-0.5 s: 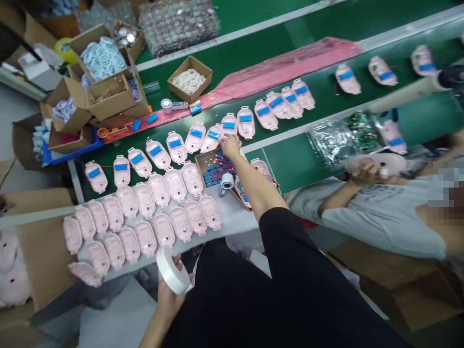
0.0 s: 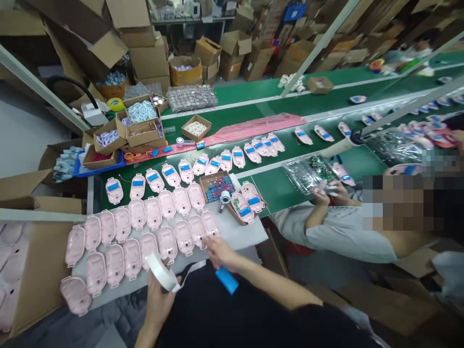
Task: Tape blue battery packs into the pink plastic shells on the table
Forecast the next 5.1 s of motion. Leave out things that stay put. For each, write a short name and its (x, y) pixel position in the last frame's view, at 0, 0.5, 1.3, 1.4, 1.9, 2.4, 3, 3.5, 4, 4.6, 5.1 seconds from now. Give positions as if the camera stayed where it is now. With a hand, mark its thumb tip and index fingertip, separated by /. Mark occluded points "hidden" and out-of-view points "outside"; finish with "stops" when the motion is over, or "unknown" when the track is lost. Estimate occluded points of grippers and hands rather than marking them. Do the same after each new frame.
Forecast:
white tape roll: (162, 273) (162, 277) (178, 272) (180, 256) (157, 274) (154, 277) (164, 255) (150, 259) (159, 264) (176, 268) (173, 260)
blue battery pack: (227, 280) (220, 299) (200, 253) (207, 227) (207, 225) (206, 225) (212, 225) stops
blue battery pack: hidden hidden hidden hidden hidden hidden hidden hidden (204, 204) (194, 264) (192, 253)
left hand: (175, 280)/(170, 268) (160, 294)/(168, 279) (174, 281)/(186, 264) (178, 275)/(189, 260) (163, 289)/(164, 274) (163, 293)/(161, 279) (165, 271)/(170, 258) (160, 272)/(156, 260) (159, 283)/(166, 264) (160, 290)/(177, 270) (166, 280)/(179, 262)
right hand: (204, 236)/(202, 247) (214, 303)/(211, 278) (195, 252)/(194, 240) (202, 236)/(202, 226) (214, 227)/(205, 222) (213, 227)/(204, 223) (191, 256)/(186, 239) (208, 191)/(208, 189) (209, 201)/(204, 200) (200, 266)/(182, 250) (185, 253)/(182, 247)

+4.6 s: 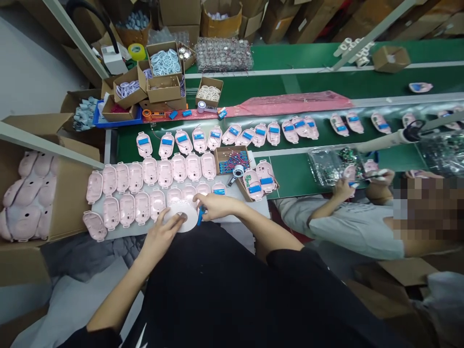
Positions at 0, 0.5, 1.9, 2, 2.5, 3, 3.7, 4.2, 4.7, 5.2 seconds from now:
white tape roll: (183, 216) (182, 209) (159, 214) (159, 209) (139, 204) (145, 212) (159, 215) (168, 221) (170, 224) (168, 211)
blue battery pack: (200, 217) (199, 208) (202, 197) (200, 196) (204, 194) stops
blue battery pack: hidden hidden hidden hidden hidden hidden (199, 224) (197, 224) (186, 224) (186, 204)
left hand: (167, 230)/(184, 218) (173, 224)/(187, 213) (161, 229)/(162, 218) (166, 222)/(164, 211) (150, 215)/(146, 208) (153, 222)/(152, 214) (156, 231)/(163, 218) (152, 238)/(172, 224) (159, 234)/(175, 227) (157, 226)/(171, 217)
right hand: (205, 219)/(191, 204) (193, 206)/(190, 202) (200, 198)/(198, 192) (192, 201)/(193, 190) (210, 174)/(210, 173) (220, 167)/(220, 165) (202, 225)/(203, 214) (197, 220)/(188, 211) (183, 222)/(178, 209) (185, 196)/(188, 194)

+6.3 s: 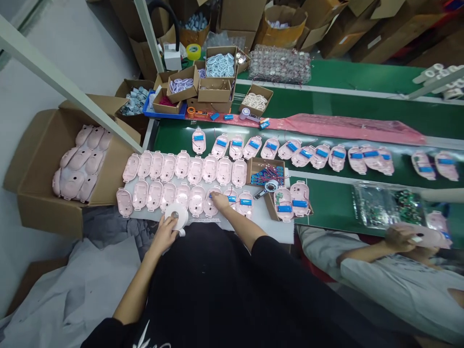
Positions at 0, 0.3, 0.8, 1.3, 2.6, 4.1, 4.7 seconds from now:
white tape roll: (176, 216) (175, 216) (187, 208) (213, 212) (172, 180) (192, 205) (201, 214)
blue battery pack: hidden hidden hidden hidden hidden (276, 190) (255, 266)
left hand: (175, 230)/(180, 221) (175, 230)/(179, 221) (187, 222)/(190, 213) (215, 224)/(217, 216) (189, 191)/(180, 174) (196, 217)/(198, 206) (194, 224)/(205, 220)
right hand: (213, 199)/(211, 196) (218, 201)/(211, 196) (218, 202)/(211, 195) (219, 200)/(214, 196) (211, 215)/(209, 220) (284, 179)/(274, 179) (244, 234)/(240, 243)

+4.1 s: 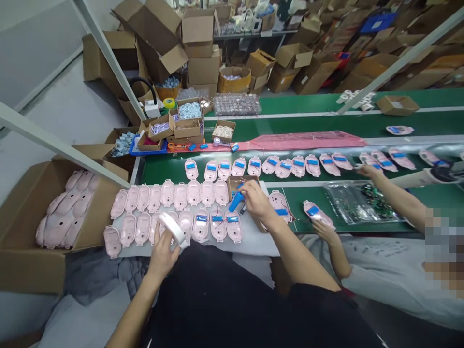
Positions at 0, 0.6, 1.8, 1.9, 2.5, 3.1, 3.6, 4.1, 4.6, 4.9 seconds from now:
white tape roll: (173, 229) (183, 237) (186, 235) (184, 233) (136, 258) (166, 246) (188, 238) (172, 226) (164, 220) (172, 229)
blue battery pack: (236, 202) (223, 276) (204, 234) (204, 231) (186, 218) stops
left hand: (177, 240)/(177, 228) (176, 248)/(187, 242) (179, 249)/(192, 238) (181, 248)/(191, 237) (137, 272)/(140, 261) (163, 259)/(166, 248) (182, 249)/(189, 243) (179, 234)/(175, 220) (180, 224)/(174, 218) (187, 232)/(182, 228)
right hand: (242, 193)/(236, 193) (215, 247)/(217, 258) (200, 243)/(205, 228) (200, 233)/(207, 222) (191, 222)/(187, 219) (187, 222)/(186, 220) (191, 224)/(186, 221) (186, 230)/(184, 229) (233, 189)/(235, 189) (237, 183)/(240, 181)

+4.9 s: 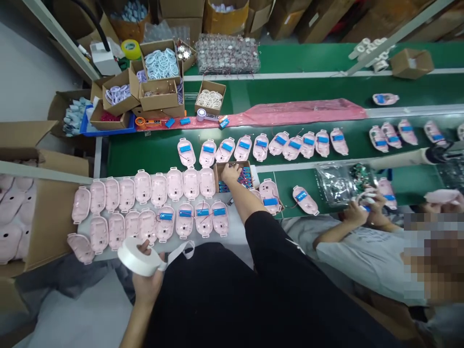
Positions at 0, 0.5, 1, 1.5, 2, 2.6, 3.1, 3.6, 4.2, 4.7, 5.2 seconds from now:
white tape roll: (140, 256) (159, 250) (151, 255) (153, 255) (141, 260) (125, 249) (132, 226) (137, 227) (121, 224) (124, 242) (126, 240)
blue battery pack: hidden (208, 214) (167, 257) (173, 249) (159, 248) (150, 221) (152, 221) (150, 220) (147, 219) (147, 219) hidden
left hand: (161, 254)/(153, 252) (152, 264)/(164, 252) (140, 272)/(159, 256) (146, 267)/(161, 256) (137, 272)/(148, 261) (126, 263)/(126, 250) (140, 228)/(136, 220) (141, 232)/(139, 225) (134, 232)/(131, 219) (141, 252)/(136, 241) (124, 255)/(132, 245)
right hand: (224, 171)/(227, 166) (200, 224)/(201, 207) (165, 256)/(164, 244) (162, 258)/(161, 239) (151, 241)/(155, 235) (149, 225)/(143, 220) (150, 224)/(147, 219) (146, 224)/(144, 218) (146, 264)/(150, 262) (228, 181)/(225, 180) (208, 196)/(201, 194)

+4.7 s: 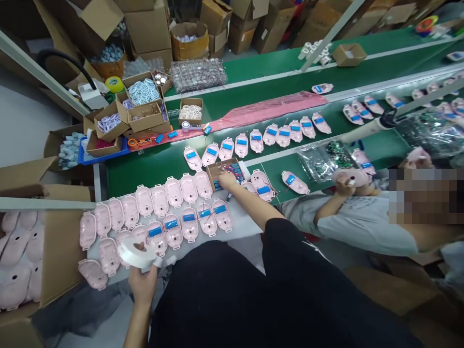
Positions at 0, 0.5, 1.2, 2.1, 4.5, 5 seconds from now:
white tape roll: (136, 251) (138, 249) (124, 268) (117, 300) hidden hidden
blue battery pack: hidden (199, 194) (148, 269) (142, 238) hidden (163, 223)
left hand: (154, 258)/(147, 249) (138, 264)/(144, 253) (118, 288)/(132, 267) (125, 311)/(123, 297) unknown
right hand: (222, 180)/(219, 180) (205, 194)/(199, 193) (143, 268)/(143, 256) (144, 244)/(142, 238) unknown

